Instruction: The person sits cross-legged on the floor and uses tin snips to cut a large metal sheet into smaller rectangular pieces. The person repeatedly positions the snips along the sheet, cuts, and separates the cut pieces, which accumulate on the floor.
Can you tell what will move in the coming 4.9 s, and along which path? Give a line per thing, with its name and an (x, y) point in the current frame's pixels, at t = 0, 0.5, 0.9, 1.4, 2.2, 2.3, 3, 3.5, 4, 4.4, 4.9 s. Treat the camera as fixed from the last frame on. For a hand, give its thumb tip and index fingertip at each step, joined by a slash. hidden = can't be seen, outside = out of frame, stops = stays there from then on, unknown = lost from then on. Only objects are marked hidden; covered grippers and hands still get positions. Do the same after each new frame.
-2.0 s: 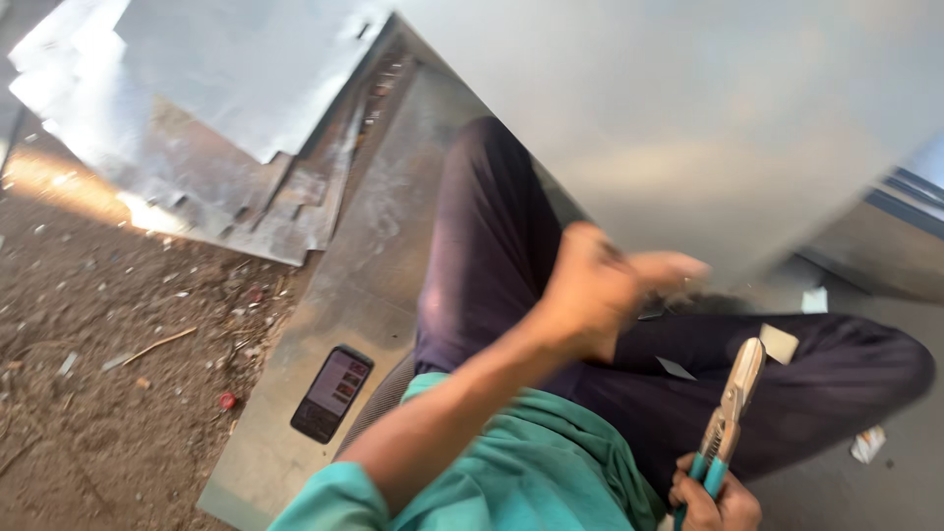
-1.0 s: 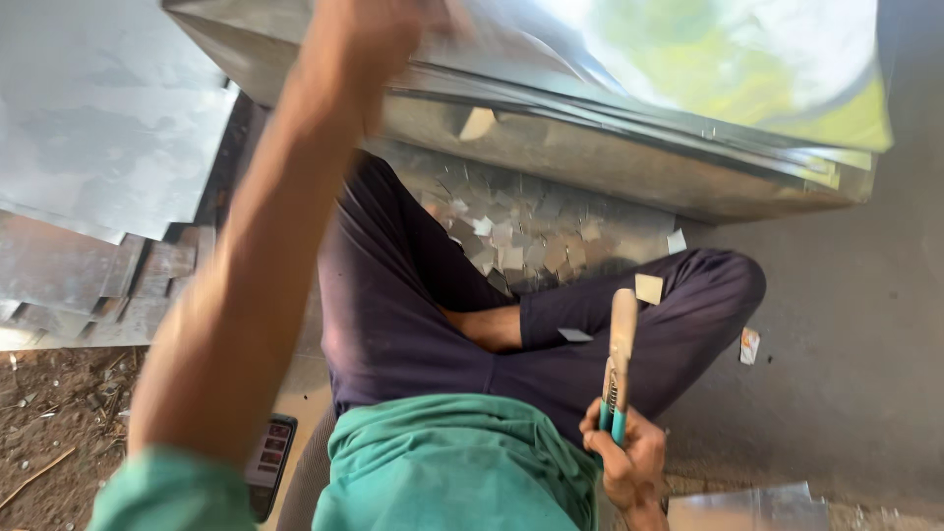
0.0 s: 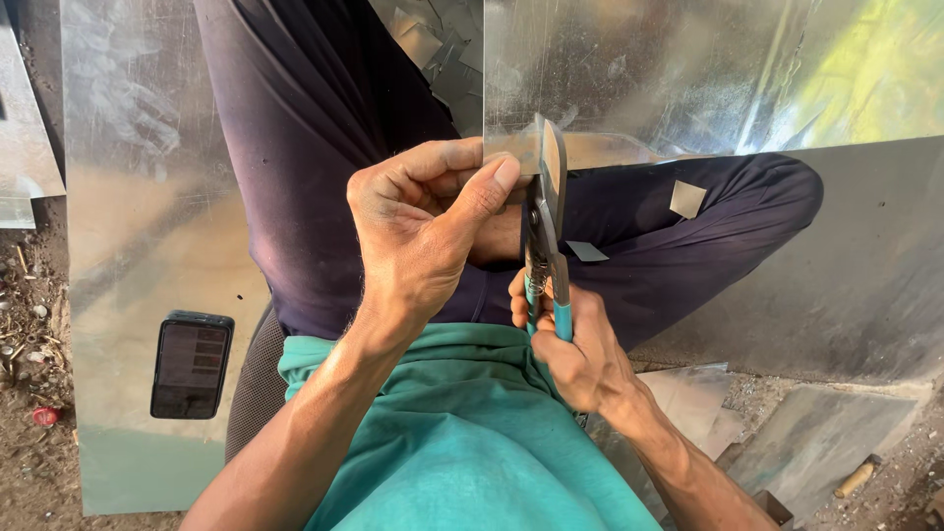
teal-handled tin snips: (546, 236) (550, 246) (617, 282) (606, 257) (601, 272) (606, 279) (516, 225) (541, 240) (604, 244) (605, 244) (629, 267)
large shiny metal sheet: (708, 77) (725, 90) (455, 89) (437, 106) (466, 81) (473, 100) (658, 75) (709, 115) (483, 59) (487, 78) (439, 39)
left hand: (498, 171)/(497, 150) outside/(510, 64) (618, 195)/(614, 162) (611, 204)/(604, 175) (433, 154)/(420, 139) (367, 113)/(350, 97) (451, 173)/(451, 157) outside/(509, 51) (632, 181)/(619, 166) (640, 183)/(626, 163) (689, 156)/(659, 145)
right hand: (543, 335)/(519, 303) (563, 328)/(553, 324) (580, 371)/(560, 310) (584, 349)/(566, 310) (596, 341)/(590, 344) (591, 349)/(583, 351) (519, 340)/(490, 288) (549, 330)/(535, 318) (564, 346)/(551, 289) (574, 336)/(561, 309) (618, 320)/(611, 322)

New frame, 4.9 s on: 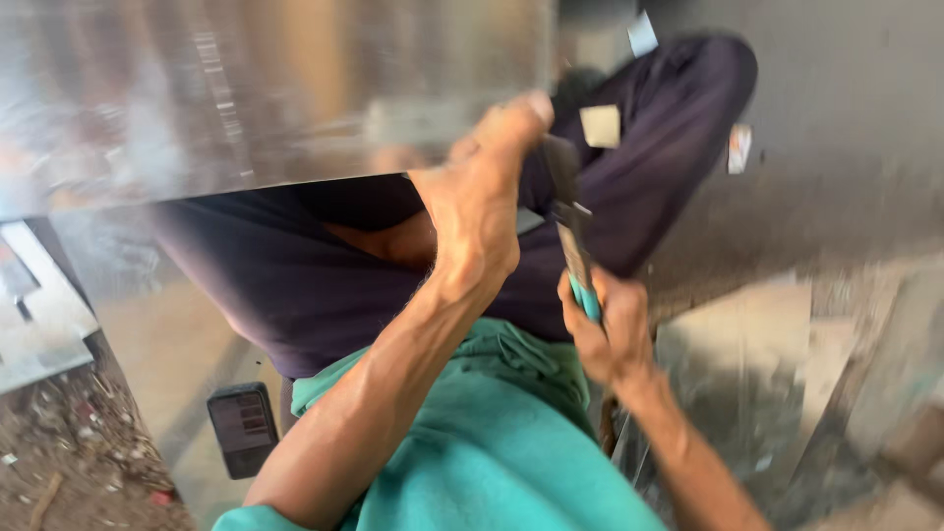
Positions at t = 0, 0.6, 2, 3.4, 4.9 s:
teal-handled tin snips: (571, 229) (552, 235) (515, 242) (580, 223) (446, 211)
large shiny metal sheet: (273, 91) (441, 27) (346, 85) (264, 102) (459, 65)
left hand: (542, 99)/(525, 97) (268, 164)/(278, 155) (331, 124)/(359, 184) (329, 171)/(322, 156) (271, 24)/(293, 80)
right hand: (574, 288)/(572, 291) (556, 314)/(545, 319) (541, 327)/(510, 291) (569, 312)/(562, 311) (469, 302)/(474, 308)

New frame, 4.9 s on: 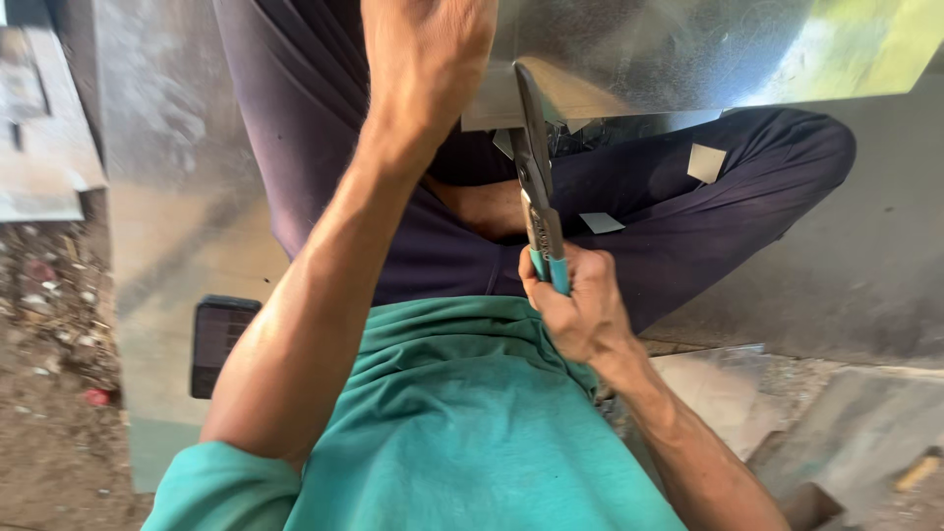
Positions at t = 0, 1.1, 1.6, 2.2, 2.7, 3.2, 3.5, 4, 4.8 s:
teal-handled tin snips: (537, 189) (643, 242) (624, 254) (617, 253) (611, 252) (591, 249) (569, 206) (570, 195) (627, 245)
large shiny metal sheet: (701, 56) (695, 64) outside outside outside outside hidden hidden hidden
large shiny metal sheet: hidden hidden outside outside outside outside (746, 10) (726, 26) (470, 51)
left hand: outside (713, 177)/(701, 166) (719, 163)/(703, 122) outside outside (521, 116)/(518, 83) (520, 127)/(521, 111) (506, 126)/(506, 112) (644, 155)/(624, 117)
right hand: (533, 285)/(532, 293) (589, 305)/(578, 291) (593, 322)/(587, 313) (607, 318)/(601, 305) (599, 319)/(595, 304) (593, 336)/(571, 308) (568, 317)/(534, 266) (574, 291)/(557, 280) (590, 330)/(578, 271)

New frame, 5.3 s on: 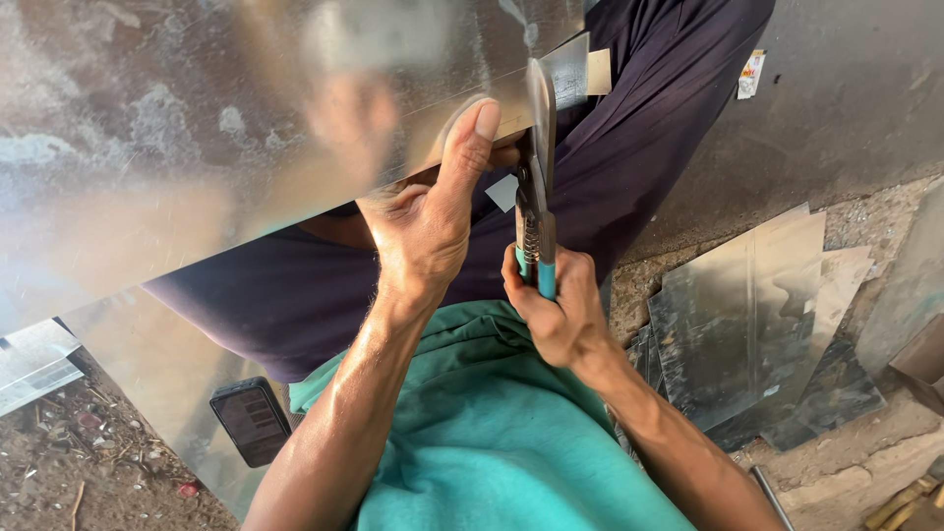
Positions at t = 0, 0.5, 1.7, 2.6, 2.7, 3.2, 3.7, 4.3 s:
teal-handled tin snips: (537, 184) (541, 202) (388, 211) (521, 197) (524, 189) (552, 175) (563, 199) (404, 223)
large shiny metal sheet: (265, 118) (200, 120) outside (252, 96) (248, 94) (216, 64) (142, 96) outside
left hand: (480, 135)/(463, 102) (438, 167)/(430, 153) (212, 204)/(216, 189) (476, 113)/(471, 94) (477, 111)/(469, 95) (467, 27)/(451, 33) (110, 224)/(103, 214) (195, 209)/(215, 182)
right hand: (525, 289)/(513, 285) (543, 282)/(537, 278) (428, 310)/(418, 304) (505, 311)/(479, 249) (513, 303)/(488, 253) (565, 259)/(568, 253) (571, 272)/(566, 268) (446, 340)/(405, 288)

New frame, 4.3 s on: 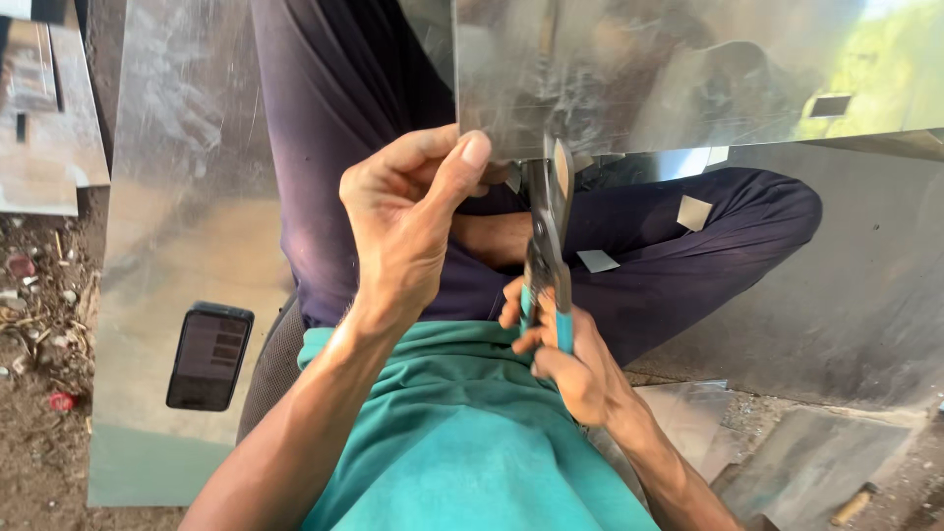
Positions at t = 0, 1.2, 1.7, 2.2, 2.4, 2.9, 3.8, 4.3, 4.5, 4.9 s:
teal-handled tin snips: (549, 248) (608, 286) (602, 265) (596, 264) (614, 271) (618, 297) (557, 224) (577, 285) (616, 294) (620, 271)
large shiny metal sheet: (693, 74) (508, 64) (525, 85) (525, 69) (542, 52) (568, 73) (729, 114) (660, 101) (555, 44) (572, 65)
left hand: (472, 153)/(479, 142) (612, 181)/(584, 146) (624, 197)/(616, 171) (631, 182)/(586, 165) (656, 177)/(630, 162) (501, 77)/(483, 78) (527, 153)/(528, 144) (568, 88)/(551, 138) (638, 192)/(619, 193) (650, 205)/(638, 187)
right hand: (541, 358)/(511, 299) (569, 373)/(554, 318) (560, 353)/(554, 290) (578, 311)/(563, 312) (607, 336)/(604, 332) (587, 362)/(576, 352) (548, 321)/(535, 303) (582, 363)/(558, 334) (573, 367)/(559, 314) (578, 342)/(570, 289)

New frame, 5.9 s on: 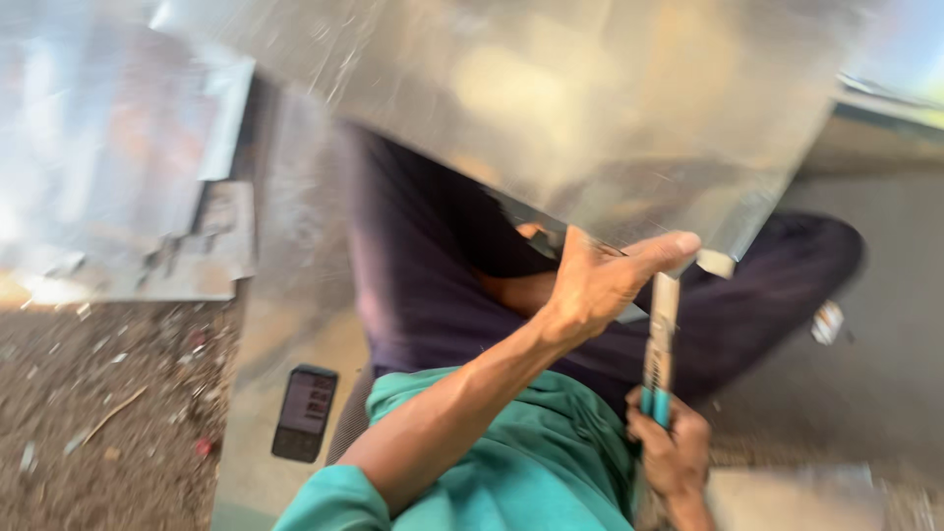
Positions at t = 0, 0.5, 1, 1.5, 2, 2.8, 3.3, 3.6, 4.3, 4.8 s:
teal-handled tin snips: (661, 351) (624, 300) (645, 412) (674, 445) (745, 440) (696, 383) (713, 338) (673, 306) (539, 236) (554, 245)
large shiny metal sheet: (561, 103) (164, 128) (164, 128) (164, 128) (164, 128) (164, 128) (164, 128) (164, 128) hidden hidden
large shiny metal sheet: (903, 52) (903, 52) (903, 52) (903, 52) (903, 52) (903, 52) outside (651, 5) (558, 52) (575, 58)
left hand: (671, 246)/(661, 226) (338, 287)/(367, 274) (613, 357)/(607, 390) (667, 397)/(648, 422) (751, 369)/(758, 360) (700, 238)/(730, 214) (546, 104)/(518, 47) (463, 149)/(477, 157) (467, 169)/(472, 159) (481, 93)/(472, 132)
right hand: (635, 413)/(630, 402) (600, 383)/(593, 374) (738, 510)/(654, 480) (697, 425)/(665, 411) (649, 446)/(630, 409) (645, 413)/(623, 398) (666, 407)/(654, 394) (617, 355)/(604, 343) (536, 326)/(514, 274) (553, 314)/(552, 316)

